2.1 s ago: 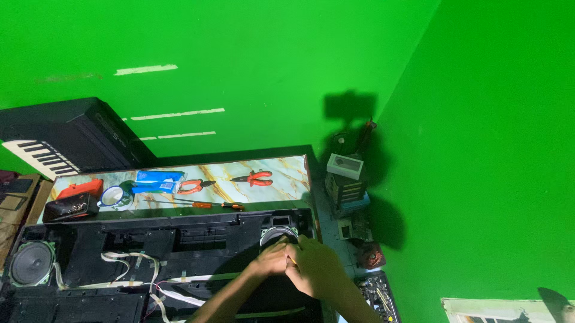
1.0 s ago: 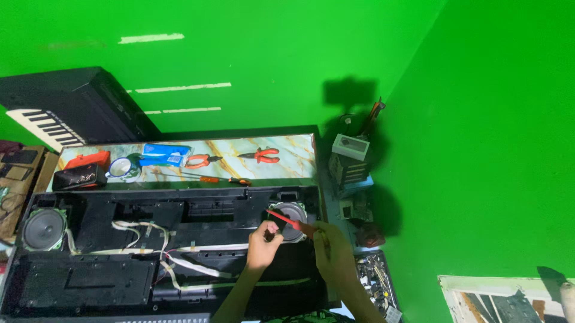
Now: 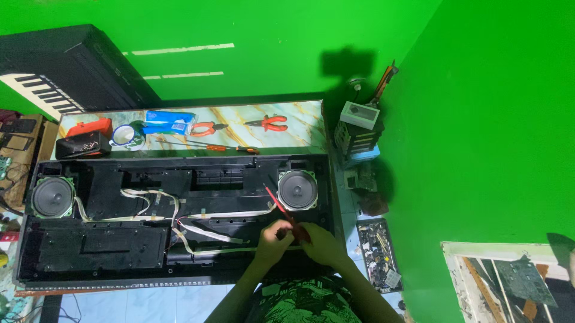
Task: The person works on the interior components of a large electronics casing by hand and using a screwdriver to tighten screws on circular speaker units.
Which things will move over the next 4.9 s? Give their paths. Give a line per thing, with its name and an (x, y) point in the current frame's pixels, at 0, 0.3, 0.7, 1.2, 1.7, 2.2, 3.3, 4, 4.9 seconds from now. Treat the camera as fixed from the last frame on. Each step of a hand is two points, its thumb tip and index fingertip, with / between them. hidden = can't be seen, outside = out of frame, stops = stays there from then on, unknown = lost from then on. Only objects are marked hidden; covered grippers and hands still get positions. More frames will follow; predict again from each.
red screwdriver with yellow end cap: (293, 223) (292, 225) (290, 227) (298, 233) (293, 234) (282, 229) stops
left hand: (292, 235)/(290, 228) (291, 236)/(290, 229) (292, 237)/(292, 229) (297, 223)/(301, 223) (292, 232)/(289, 219) (238, 281)/(225, 268) outside outside (36, 163)/(35, 153)
right hand: (302, 241)/(300, 223) (302, 243)/(300, 227) (301, 239)/(299, 228) (305, 227)/(304, 220) (297, 237)/(301, 231) (255, 269)/(254, 261) outside outside (76, 174)/(76, 166)

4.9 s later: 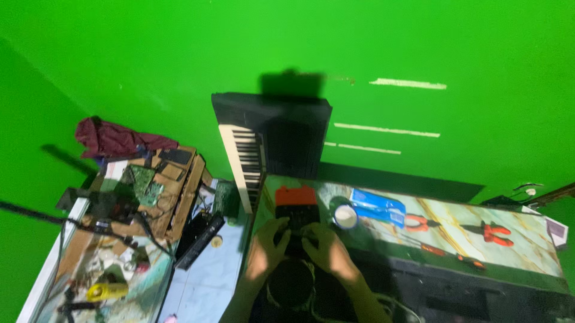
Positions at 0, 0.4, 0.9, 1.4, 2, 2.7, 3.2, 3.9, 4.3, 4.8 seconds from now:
left hand: (288, 231)/(287, 218) (282, 212)/(282, 204) (287, 213)/(286, 204) (288, 214)/(287, 204) (301, 246)/(300, 228) outside outside outside outside outside
right hand: (306, 245)/(306, 236) (300, 227)/(304, 216) (294, 220)/(298, 215) (300, 224)/(303, 212) (315, 252)/(321, 233) outside outside outside outside outside

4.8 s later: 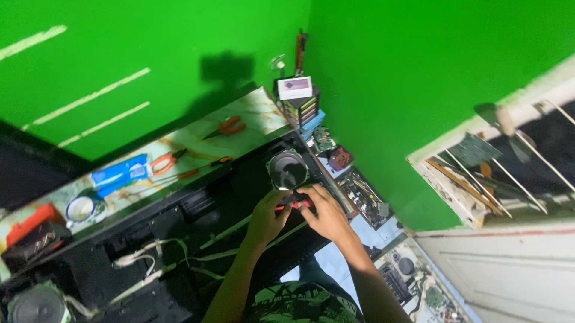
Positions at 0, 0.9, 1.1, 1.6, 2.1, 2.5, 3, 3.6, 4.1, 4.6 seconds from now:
red screwdriver with yellow end cap: (296, 205) (288, 206) (289, 205) (291, 206) (292, 203) (299, 201) (308, 199) (312, 193) (296, 171) (295, 174)
left hand: (291, 205)/(289, 193) (285, 211)/(282, 201) (285, 210)/(283, 200) (283, 210)/(286, 202) (281, 211)/(284, 204) (289, 209)/(290, 204) (300, 209)/(299, 202) (305, 197)/(304, 188) (269, 174)/(268, 169) (267, 170)/(266, 166)
right hand: (301, 206)/(300, 190) (290, 208)/(287, 199) (290, 207)/(286, 198) (294, 208)/(290, 199) (297, 203)/(295, 194) (306, 188)/(306, 179) (309, 200)/(310, 184) (312, 200)/(310, 185) (299, 171)/(295, 162) (296, 172)/(291, 162)

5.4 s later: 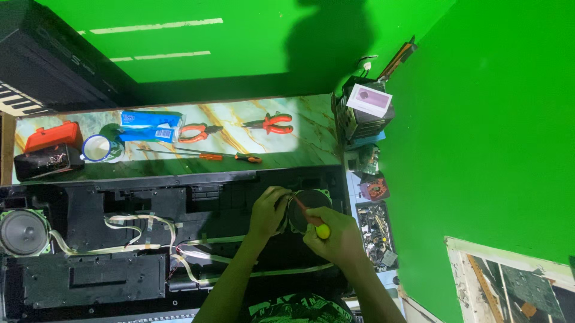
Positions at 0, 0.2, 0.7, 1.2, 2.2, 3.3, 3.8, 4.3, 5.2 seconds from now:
red screwdriver with yellow end cap: (311, 218) (311, 219) (304, 216) (297, 212) (300, 199) hidden hidden hidden (292, 198)
left hand: (287, 196)/(288, 190) (287, 197)/(288, 190) (290, 197)/(290, 190) (289, 199)/(289, 197) (287, 201)/(285, 198) (291, 204)/(289, 197) (289, 201)/(286, 194) (286, 198)/(283, 197) (285, 199)/(280, 199)
right hand: (309, 226)/(310, 210) (309, 227)/(311, 211) (297, 221)/(302, 212) (291, 215)/(299, 208) (293, 199)/(302, 192) (293, 204)/(302, 195) (295, 209)/(299, 198) (286, 209)/(292, 196) (277, 203)/(288, 181)

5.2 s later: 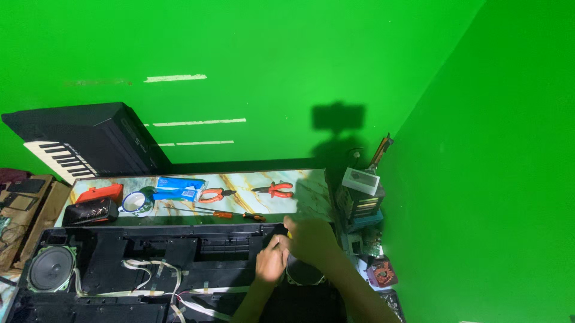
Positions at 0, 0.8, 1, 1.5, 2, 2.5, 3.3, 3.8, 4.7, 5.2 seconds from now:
left hand: (286, 251)/(282, 251) (287, 252)/(284, 249) (286, 254)/(284, 250) (282, 252)/(285, 245) (284, 243)/(278, 235) (280, 248)/(281, 239) stops
right hand: (277, 238)/(287, 222) (280, 248)/(286, 239) (283, 242)/(292, 233) (281, 241)/(286, 229) (275, 236)/(289, 234) (278, 242)/(284, 226) (281, 230)/(293, 220) (289, 235)/(293, 230) (285, 232)/(294, 220) (283, 237)/(288, 225)

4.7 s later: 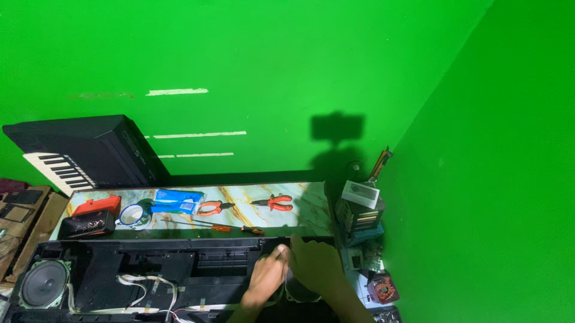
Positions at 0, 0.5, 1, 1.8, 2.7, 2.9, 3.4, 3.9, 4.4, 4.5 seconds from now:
left hand: (284, 264)/(283, 254) (279, 271)/(282, 258) (280, 261)/(282, 259) (283, 266)/(277, 260) (282, 262)/(277, 261) (281, 261)/(276, 264) (283, 265)/(280, 254) (285, 262)/(281, 262) (283, 259)/(281, 254) (284, 261)/(284, 258)
right hand: (286, 250)/(296, 237) (284, 255)/(290, 242) (283, 256)/(293, 242) (280, 252)/(289, 241) (279, 251)/(288, 244) (280, 258)/(284, 233) (279, 250)/(290, 238) (283, 259)/(284, 243) (281, 250)/(285, 241) (285, 253)/(285, 235)

